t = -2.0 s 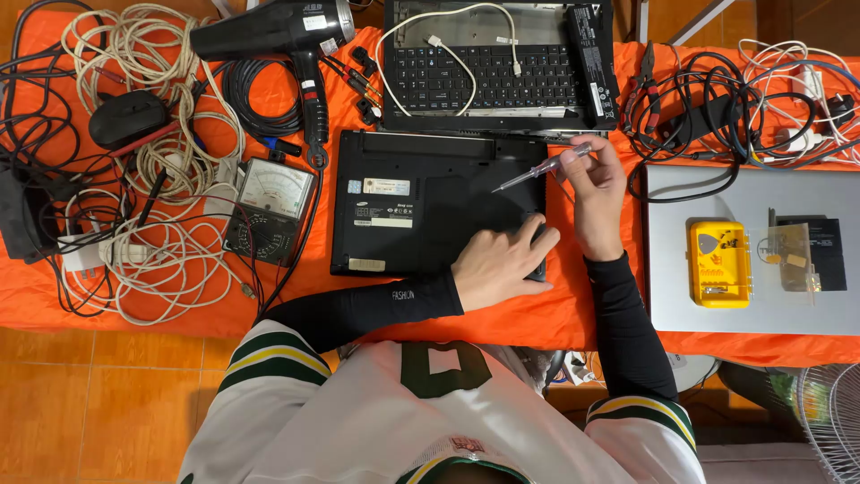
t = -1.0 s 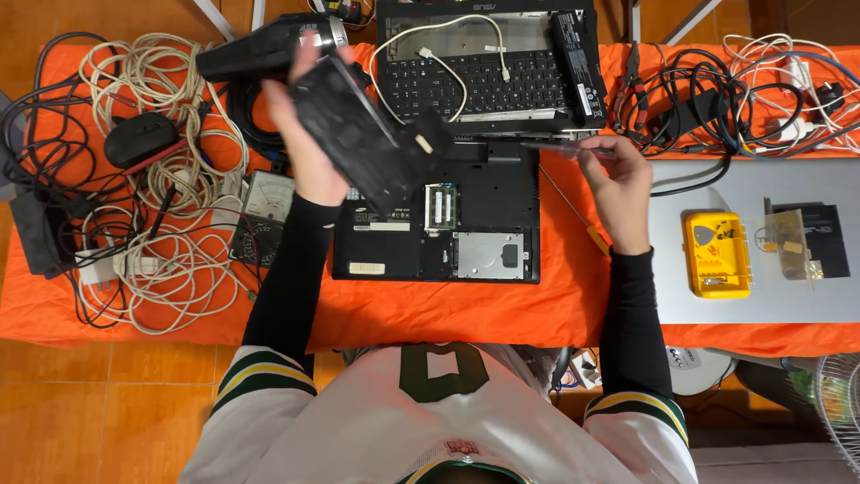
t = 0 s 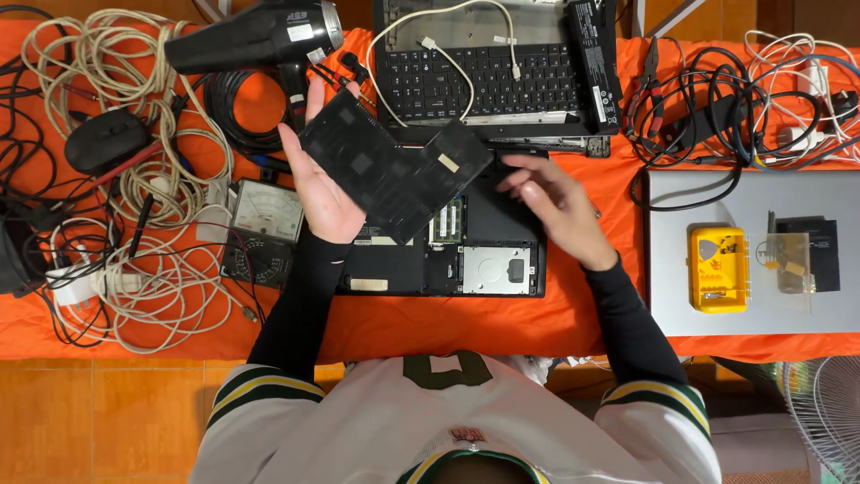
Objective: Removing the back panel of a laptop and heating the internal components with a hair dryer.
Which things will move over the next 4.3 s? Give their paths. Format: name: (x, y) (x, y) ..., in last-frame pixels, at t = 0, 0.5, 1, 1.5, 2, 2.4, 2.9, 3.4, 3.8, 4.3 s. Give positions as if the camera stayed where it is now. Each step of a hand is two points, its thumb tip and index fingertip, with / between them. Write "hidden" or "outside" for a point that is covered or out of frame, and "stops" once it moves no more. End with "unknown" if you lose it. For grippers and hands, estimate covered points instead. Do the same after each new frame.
black L-shaped laptop back panel: (387, 168) (413, 187) (437, 139) (442, 129) (450, 127) (459, 117) (458, 119) (470, 122) (463, 114) (482, 100)
screwdriver with clear reddish handle: (563, 182) (576, 194) stops
black Samsung laptop: (441, 225) (441, 225) (441, 225) (441, 225) (441, 225) (441, 225) (441, 225) (441, 225) (437, 212) (463, 228)
left hand: (277, 125)/(317, 75) (309, 139)/(359, 99) (404, 160)/(415, 133) (398, 143)/(412, 133) (406, 150)/(416, 124) (415, 157)/(419, 124) (430, 180)/(425, 121) (331, 113)/(346, 84) (318, 115)/(345, 90) (369, 132)/(375, 105)
right hand: (523, 186)/(507, 165) (502, 197)/(487, 200) (523, 168)/(512, 178) (503, 192)/(489, 179) (504, 191)/(498, 170) (507, 179)/(498, 161) (506, 173)/(496, 155) (518, 162)/(510, 142) (511, 164)/(503, 149) (520, 166)/(514, 145)

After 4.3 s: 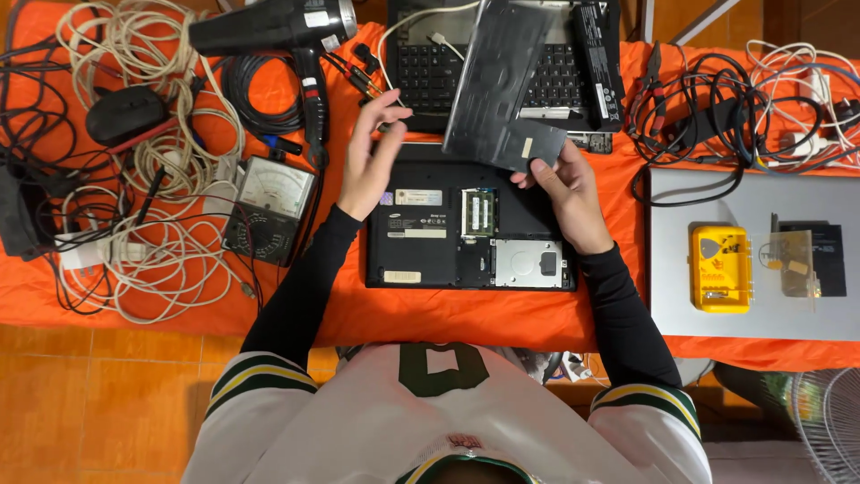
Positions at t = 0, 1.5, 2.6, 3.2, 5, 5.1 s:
black L-shaped laptop back panel: (500, 94) (473, 104) (475, 104) (478, 108) (209, 172) (201, 176)
black hair dryer: (279, 26) (279, 26) (279, 26) (279, 26) hidden (383, 102)
left hand: (387, 122)/(393, 96) (442, 175)/(439, 152) (442, 177)/(438, 149) (424, 165)/(437, 130) (183, 183)/(141, 158) (187, 188)/(151, 160)
right hand: (535, 161)/(530, 140) (518, 182)/(519, 147) (515, 186)/(514, 155) (518, 187)/(515, 164) unknown

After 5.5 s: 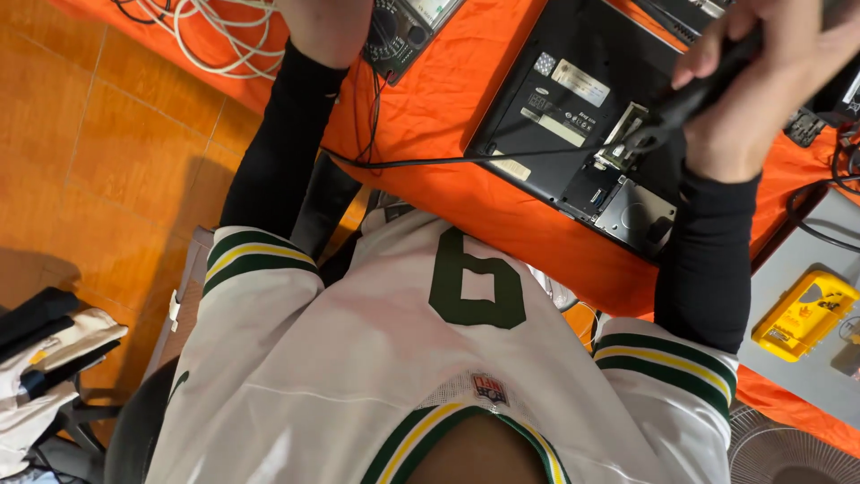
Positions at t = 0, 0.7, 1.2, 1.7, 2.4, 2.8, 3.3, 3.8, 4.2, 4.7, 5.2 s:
black L-shaped laptop back panel: hidden hidden outside outside outside outside outside outside (624, 17) (635, 15) (609, 28)
black hair dryer: (732, 60) outside outside outside outside outside outside outside outside outside outside
left hand: (288, 72)/(294, 21) outside outside outside outside (516, 3)/outside (541, 34)/outside (532, 50)/outside (560, 89)/(603, 9) (568, 105)/(608, 13) (548, 100)/(593, 28)
right hand: outside/(748, 44) (789, 101)/(808, 97) (766, 164)/(771, 167) (717, 183)/(715, 184) (692, 173)/(692, 172) (699, 176)/(698, 174) (691, 181)/(694, 179) (679, 188)/(682, 187) (706, 196)/(701, 198) (709, 209)/(699, 212) (712, 202)/(709, 201)

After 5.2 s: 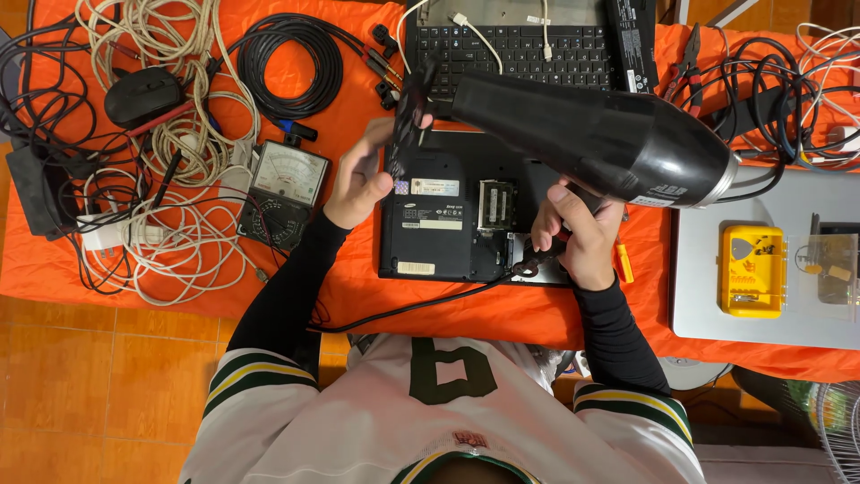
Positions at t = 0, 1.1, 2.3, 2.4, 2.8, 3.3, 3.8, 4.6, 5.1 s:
black L-shaped laptop back panel: (408, 121) (405, 117) (383, 93) (388, 93) (419, 115) (416, 130) (376, 111) (340, 100) (353, 105)
black hair dryer: (602, 137) (590, 136) (547, 158) (547, 158) (581, 149) (597, 135) (557, 143) (532, 155) (543, 143)
left hand: (389, 183)/(407, 123) (388, 185)/(403, 123) (394, 176)/(387, 99) (401, 178)/(391, 98) (420, 190)/(411, 115) (421, 201)/(416, 122) (391, 184)/(380, 102) (363, 162)/(340, 87) (359, 171)/(352, 104)
right hand: (557, 191)/(558, 190) (549, 189)/(548, 190) (518, 206)/(519, 205) (520, 208)/(519, 205) (544, 200)/(545, 197) (555, 188)/(558, 184) (527, 198)/(530, 193) (513, 212)/(509, 207) (519, 199)/(521, 195)

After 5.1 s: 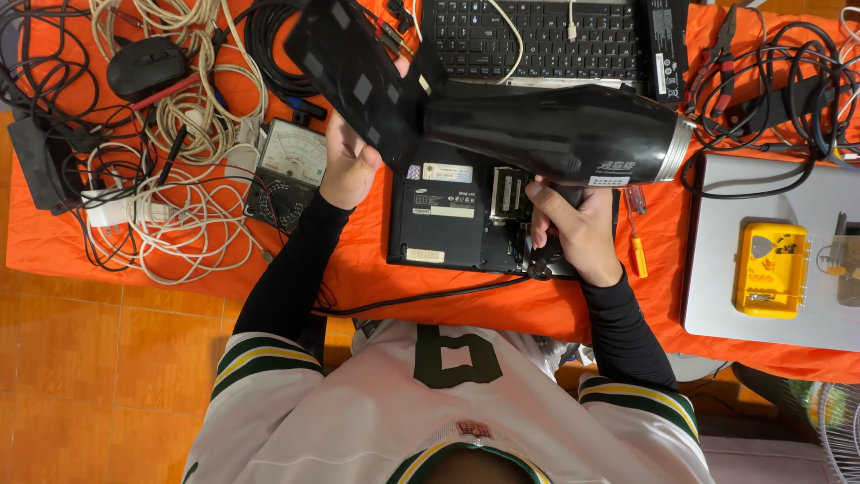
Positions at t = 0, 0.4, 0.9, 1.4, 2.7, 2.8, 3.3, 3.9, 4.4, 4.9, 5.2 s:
black L-shaped laptop back panel: (365, 86) (370, 84) (380, 89) (383, 93) (354, 78) (361, 81) (364, 87) (399, 95) (409, 95) (416, 86) (419, 102)
black hair dryer: (564, 132) (573, 123) (580, 125) (582, 126) (586, 117) (587, 117) (569, 122) (584, 127) (585, 152) (594, 157) (594, 157)
left hand: (371, 156)/(365, 85) (369, 164)/(379, 97) (369, 169)/(392, 88) (366, 174)/(397, 95) (352, 159)/(364, 87) (362, 164)/(366, 79) (386, 168)/(367, 70) (391, 167)/(404, 97) (405, 177)/(414, 101) (427, 184)/(428, 112) (432, 185)/(427, 103)
right hand: (535, 190)/(538, 186) (543, 181)/(544, 179) (548, 182)/(549, 179) (548, 181)/(548, 180) (549, 175)/(550, 170) (551, 174)/(551, 170) (541, 180)/(542, 176) (547, 184)/(552, 178) (547, 203)/(548, 210) (553, 209)/(551, 223) (553, 208)/(550, 216)

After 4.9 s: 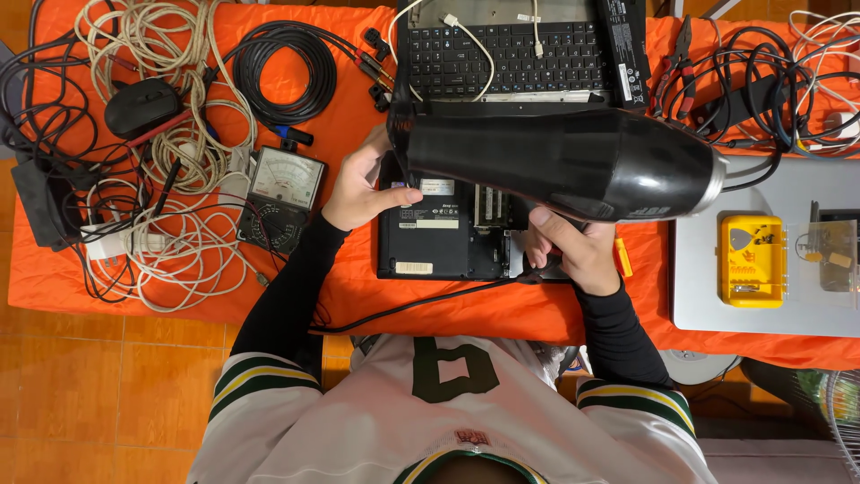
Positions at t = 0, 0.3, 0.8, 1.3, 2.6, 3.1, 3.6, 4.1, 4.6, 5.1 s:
black L-shaped laptop back panel: (400, 108) (404, 122) (410, 140) (413, 151) (375, 129) (361, 125) (344, 107) (329, 108) (347, 120) (364, 114)
black hair dryer: (571, 161) (572, 161) (588, 147) (588, 144) (557, 141) (549, 138) (539, 142) (527, 144) (550, 139) (556, 128)
left hand: (417, 198)/(414, 131) (422, 199)/(412, 123) (424, 204)/(415, 122) (419, 219)/(427, 139) (389, 201)/(395, 132) (383, 197)/(374, 118) (369, 178)/(355, 108) (369, 163)/(334, 98) (370, 191)/(362, 115) (370, 186)/(374, 112)
right hand: (537, 213)/(537, 227) (538, 212)/(536, 219) (547, 200)/(548, 192) (550, 196)/(549, 186) (526, 195)/(529, 187) (521, 192)/(523, 187) (516, 198)/(516, 194) (509, 203)/(510, 197) (522, 194)/(524, 189) (533, 186)/(532, 180)

